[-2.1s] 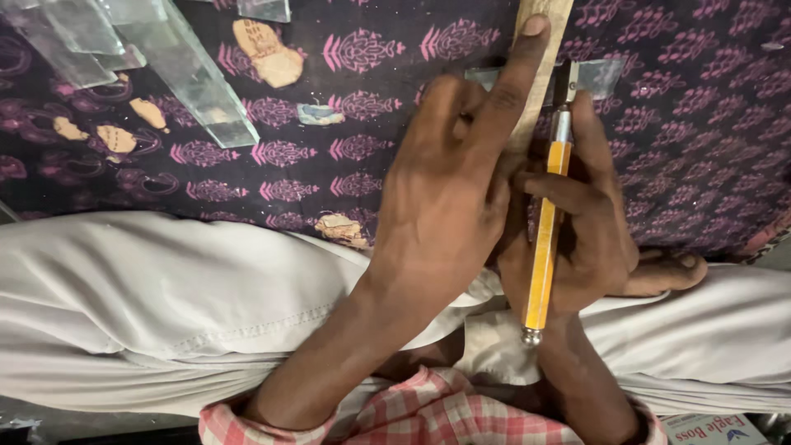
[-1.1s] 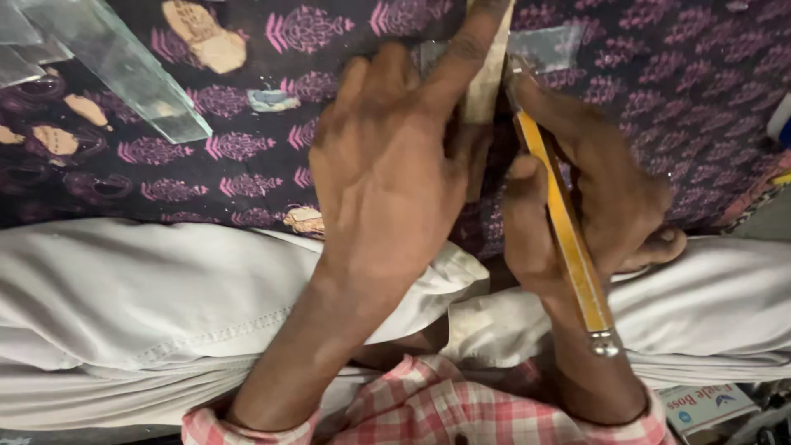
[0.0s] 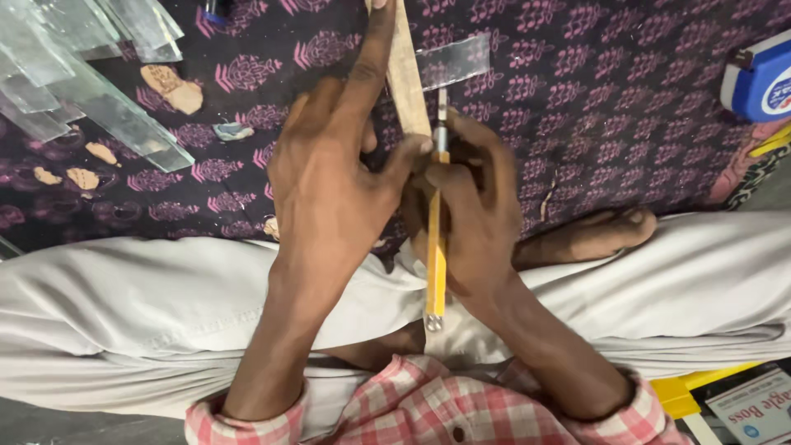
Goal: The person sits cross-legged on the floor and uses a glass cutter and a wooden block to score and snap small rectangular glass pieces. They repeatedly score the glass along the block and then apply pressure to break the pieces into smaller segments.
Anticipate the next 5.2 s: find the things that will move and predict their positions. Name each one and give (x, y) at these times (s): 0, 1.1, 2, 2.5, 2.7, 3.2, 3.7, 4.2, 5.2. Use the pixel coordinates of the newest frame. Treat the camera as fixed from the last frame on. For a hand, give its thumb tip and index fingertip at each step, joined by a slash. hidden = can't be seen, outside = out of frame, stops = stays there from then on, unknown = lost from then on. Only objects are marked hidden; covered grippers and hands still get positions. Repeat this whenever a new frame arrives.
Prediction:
yellow glass cutter: (438, 216) (433, 210) (500, 192) (507, 194) (495, 186) (509, 222) (460, 233) (478, 243) (460, 220)
flat wooden stick: (405, 74) (404, 93) (419, 90) (424, 87) (422, 83) (437, 72) (448, 90) (460, 98) (457, 99)
left hand: (410, 151)/(380, 21) (413, 142)/(373, 50) (423, 140)/(399, 36) (420, 135)/(406, 41) (419, 128)/(404, 32) (429, 136)/(416, 46) (444, 152)/(434, 39) (464, 157)/(440, 29) (459, 138)/(436, 59)
right hand: (413, 182)/(429, 170) (406, 171)/(431, 162) (456, 132)/(464, 89) (471, 118)/(458, 84) (462, 115)/(447, 81) (470, 122)/(468, 83) (435, 183)/(459, 164) (457, 183)/(470, 174) (438, 157)/(466, 148)

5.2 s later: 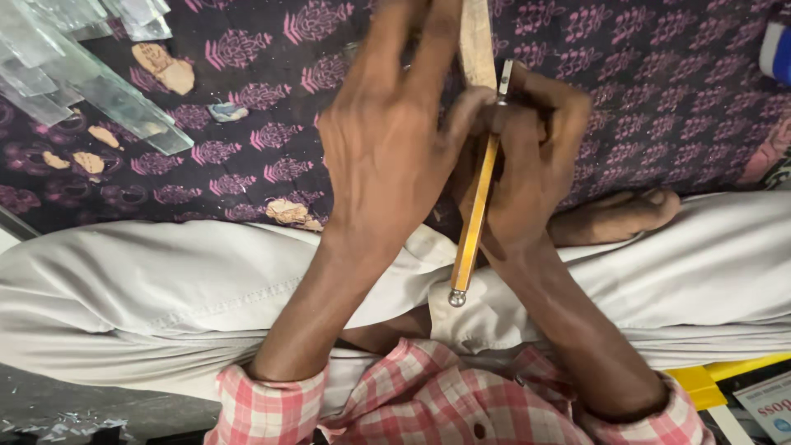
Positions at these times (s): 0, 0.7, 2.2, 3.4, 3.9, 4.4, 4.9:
yellow glass cutter: (482, 188) (598, 191) (715, 111) (491, 134) (493, 137) (493, 140) (497, 146)
flat wooden stick: (477, 49) (504, 63) (480, 93) stops
clear glass strip: (410, 40) (410, 40) (411, 20) (408, 32) (398, 41) stops
left hand: (481, 97)/(452, 3) (477, 98)/outside (428, 91)/(419, 38) (369, 150)/(321, 71) (371, 149)/(322, 72) (380, 145)/(330, 67) (379, 144)/(335, 66)
right hand: (460, 121)/(490, 109) (543, 97)/(567, 88) (571, 107)/(573, 120) (507, 197)/(499, 149) (525, 191)/(506, 147) (533, 190)/(509, 149) (535, 198)/(504, 163)

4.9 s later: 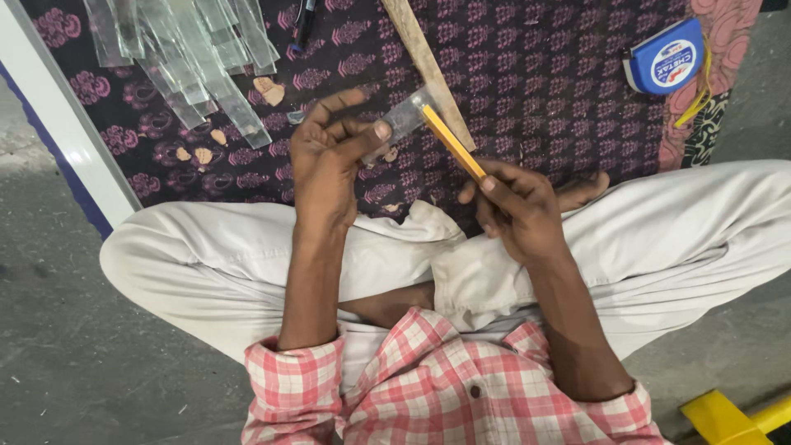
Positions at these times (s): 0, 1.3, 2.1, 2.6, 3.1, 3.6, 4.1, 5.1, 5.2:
yellow glass cutter: (459, 148) (454, 145) (448, 149) (444, 152) (443, 152) (441, 156) (450, 144) (444, 157) (484, 134)
clear glass strip: (395, 124) (388, 124) stops
left hand: (385, 130)/(362, 97) (380, 122)/(382, 123) (379, 123)/(381, 123) stops
right hand: (487, 178)/(466, 163) (481, 176)/(468, 157) (476, 180)/(455, 167) (473, 182)/(449, 170) (474, 181)/(449, 171) (473, 186)/(452, 175) (475, 180)/(453, 168) (488, 181)/(463, 170) (497, 178)/(468, 167)

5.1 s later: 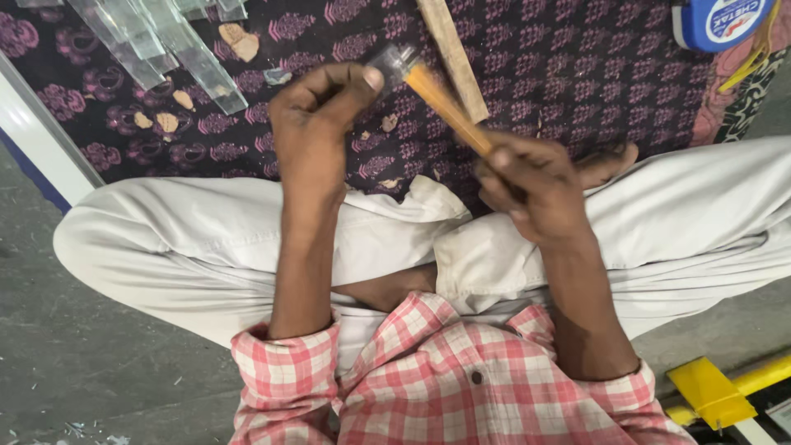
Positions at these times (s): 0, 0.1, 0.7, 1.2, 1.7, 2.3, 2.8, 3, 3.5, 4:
yellow glass cutter: (452, 115) (503, 87) (513, 89) (460, 116) (471, 97) (443, 129) (447, 116) (450, 119) (445, 122) (448, 115)
clear glass strip: (381, 74) (380, 74) (383, 76) (387, 81) (386, 72) (398, 78) (384, 80) (384, 76) (397, 68) (388, 66)
left hand: (371, 80)/(373, 78) (368, 76)/(370, 77) (371, 79)/(374, 78) (376, 81)/(379, 80) (373, 83)/(376, 76) (384, 94)/(337, 36) (377, 86)/(367, 60) (376, 85)/(373, 42) (378, 84)/(336, 30) (369, 84)/(332, 28)
right hand: (504, 145)/(474, 131) (516, 142)/(481, 127) (522, 142)/(487, 126) (507, 146)/(479, 128) (505, 138)/(479, 127) (481, 157)/(457, 144) (483, 149)/(460, 137) (481, 149)/(462, 138) stops

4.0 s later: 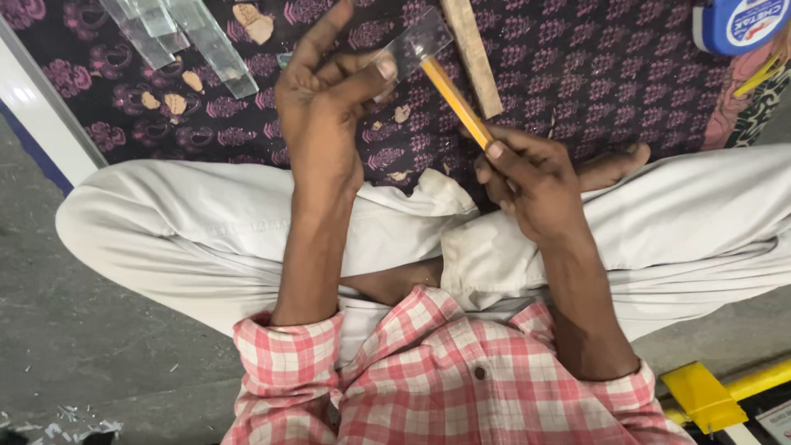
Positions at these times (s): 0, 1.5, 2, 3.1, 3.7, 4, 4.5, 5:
yellow glass cutter: (461, 108) (469, 110) (537, 77) (560, 61) (595, 71) (595, 71) (595, 71) (569, 47)
flat wooden stick: (470, 41) (470, 41) (470, 41) (470, 41) (470, 41) (470, 41) (432, 9) outside
clear glass strip: (405, 53) (400, 80) (386, 34) outside (400, 6) outside (434, 23) (449, 9)
small square glass piece: hidden (434, 53) (434, 53) (551, 10) outside outside outside outside
left hand: (385, 71)/(349, 11) (394, 90)/(334, 2) (380, 35)/(364, 4) (386, 4)/outside (396, 10)/outside outside (426, 28)/outside (436, 8)/outside
right hand: (497, 148)/(477, 127) (499, 142)/(480, 122) (558, 123)/(550, 103) (556, 19)/(583, 4) outside outside (455, 27)/outside (555, 52)/(596, 7)

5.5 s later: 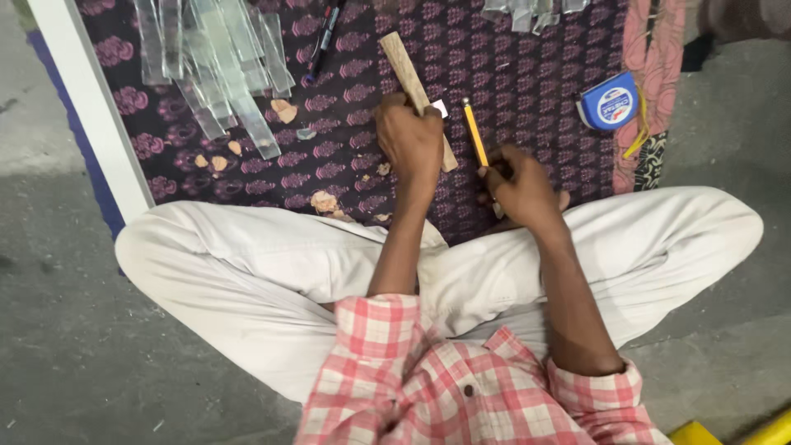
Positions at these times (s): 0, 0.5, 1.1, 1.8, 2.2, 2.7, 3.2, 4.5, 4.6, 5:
yellow glass cutter: (478, 146) (474, 158) (489, 151) (489, 139) (495, 144) (493, 142) (495, 138) (488, 165) (488, 165) (487, 154)
flat wooden stick: (417, 99) (438, 86) (441, 83) (447, 86) (444, 88) (443, 91) (446, 92) (445, 98) stops
clear glass strip: (438, 110) (450, 98) stops
left hand: (429, 109)/(412, 103) (437, 93)/(432, 80) stops
right hand: (483, 173)/(484, 166) (483, 178)/(475, 172) (496, 169)/(485, 161) (498, 170)/(488, 153) (501, 167)/(492, 154) (498, 171)/(488, 158) (504, 169)/(489, 161) (501, 185)/(483, 175) (498, 192)/(484, 173) (500, 195)/(486, 169)

